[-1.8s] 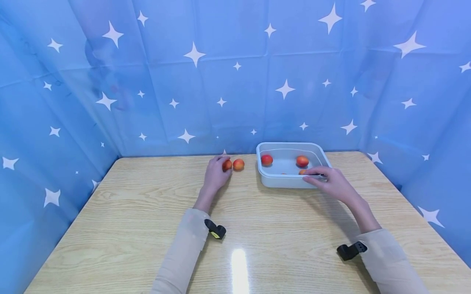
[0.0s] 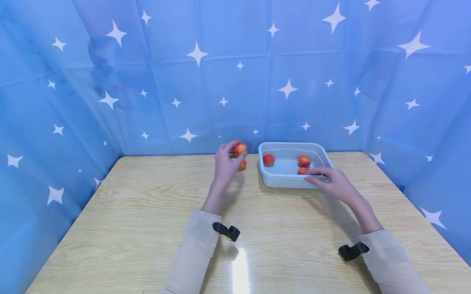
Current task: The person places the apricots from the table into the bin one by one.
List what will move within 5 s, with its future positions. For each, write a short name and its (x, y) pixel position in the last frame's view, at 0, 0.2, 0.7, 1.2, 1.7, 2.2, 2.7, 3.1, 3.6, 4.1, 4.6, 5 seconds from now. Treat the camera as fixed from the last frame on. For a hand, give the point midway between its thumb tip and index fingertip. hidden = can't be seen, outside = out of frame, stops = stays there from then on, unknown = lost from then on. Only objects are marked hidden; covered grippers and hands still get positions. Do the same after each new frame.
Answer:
red-orange apricot: (241, 149) (246, 149) (259, 153) (271, 156) (280, 160) (288, 168) (294, 161) stops
left hand: (250, 148) (254, 148) (267, 151) (280, 155) (288, 158) (291, 160) (292, 159) (287, 155) (276, 152) (265, 153) (258, 157) (253, 161)

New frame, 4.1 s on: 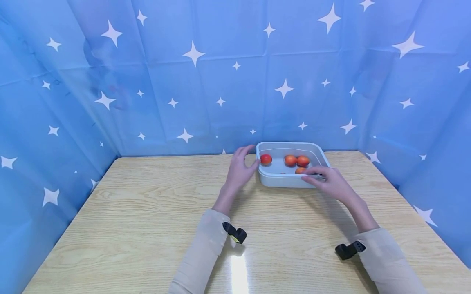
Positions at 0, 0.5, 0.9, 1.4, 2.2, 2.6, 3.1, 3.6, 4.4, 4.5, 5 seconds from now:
red-orange apricot: (238, 165) (238, 165) (238, 165) (237, 166) (236, 161) (238, 157) (243, 152) (255, 151) (270, 155) (271, 156) (276, 169)
left hand: (262, 153) (255, 157) (251, 161) (247, 165) (245, 160) (247, 156) (252, 151) (263, 150) (278, 155) stops

